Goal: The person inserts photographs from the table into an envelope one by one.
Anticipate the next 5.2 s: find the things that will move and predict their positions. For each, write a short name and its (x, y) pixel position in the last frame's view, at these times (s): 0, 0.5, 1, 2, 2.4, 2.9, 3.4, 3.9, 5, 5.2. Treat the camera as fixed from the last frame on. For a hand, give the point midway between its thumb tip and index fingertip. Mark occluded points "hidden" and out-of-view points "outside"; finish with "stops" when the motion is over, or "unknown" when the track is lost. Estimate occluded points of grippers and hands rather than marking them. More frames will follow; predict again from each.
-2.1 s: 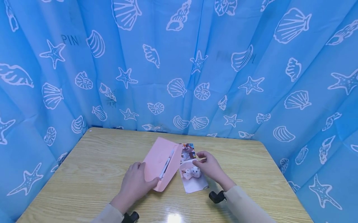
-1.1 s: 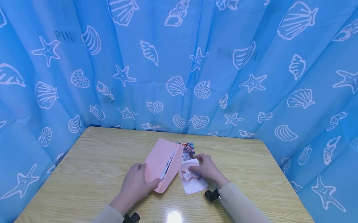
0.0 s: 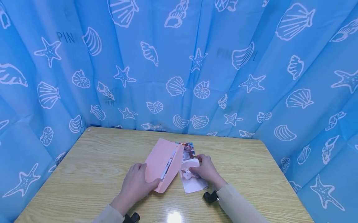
pale photo of white kittens: (192, 177) (193, 177) (193, 179) (196, 168) (198, 157) (198, 151) (194, 154) (193, 153) (181, 164) (178, 165)
right hand: (197, 163) (198, 164) (200, 164) (208, 153) (216, 147) (218, 145) (212, 147) (212, 147) (198, 154) (194, 156)

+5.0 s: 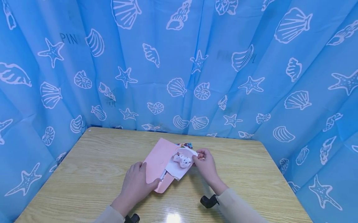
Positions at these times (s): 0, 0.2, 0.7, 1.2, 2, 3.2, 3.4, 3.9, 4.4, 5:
pale photo of white kittens: (181, 164) (178, 165) (175, 169) (174, 168) (172, 169) (169, 170) (169, 169) (169, 168) hidden hidden
right hand: (198, 155) (195, 156) (190, 157) (190, 157) (186, 158) (176, 166) (175, 167) (177, 162) (187, 157) (194, 154)

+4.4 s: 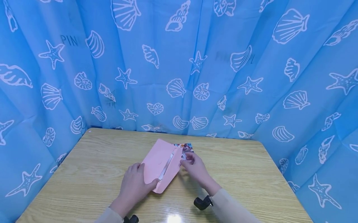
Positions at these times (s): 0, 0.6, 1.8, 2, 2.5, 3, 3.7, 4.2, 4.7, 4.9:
colorful cartoon animal photo: (187, 151) (185, 153) (186, 153) (186, 153) (187, 155) (192, 157) (198, 144) (194, 143) (187, 147) (186, 148)
right hand: (187, 157) (194, 154) (197, 162) (197, 162) (199, 161) (205, 161) (208, 154) (202, 154) (195, 157) (194, 159)

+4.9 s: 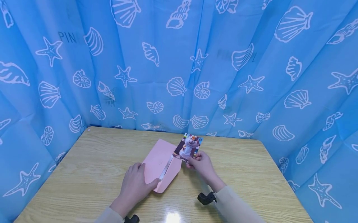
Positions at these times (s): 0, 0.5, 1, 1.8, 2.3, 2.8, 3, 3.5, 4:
colorful cartoon animal photo: (187, 148) (183, 153) (179, 157) (177, 159) (173, 161) (171, 165) (171, 165) (169, 165) (168, 165)
right hand: (194, 159) (189, 162) (184, 166) (192, 151) (186, 153) (183, 160) (181, 160) (175, 163) (174, 164)

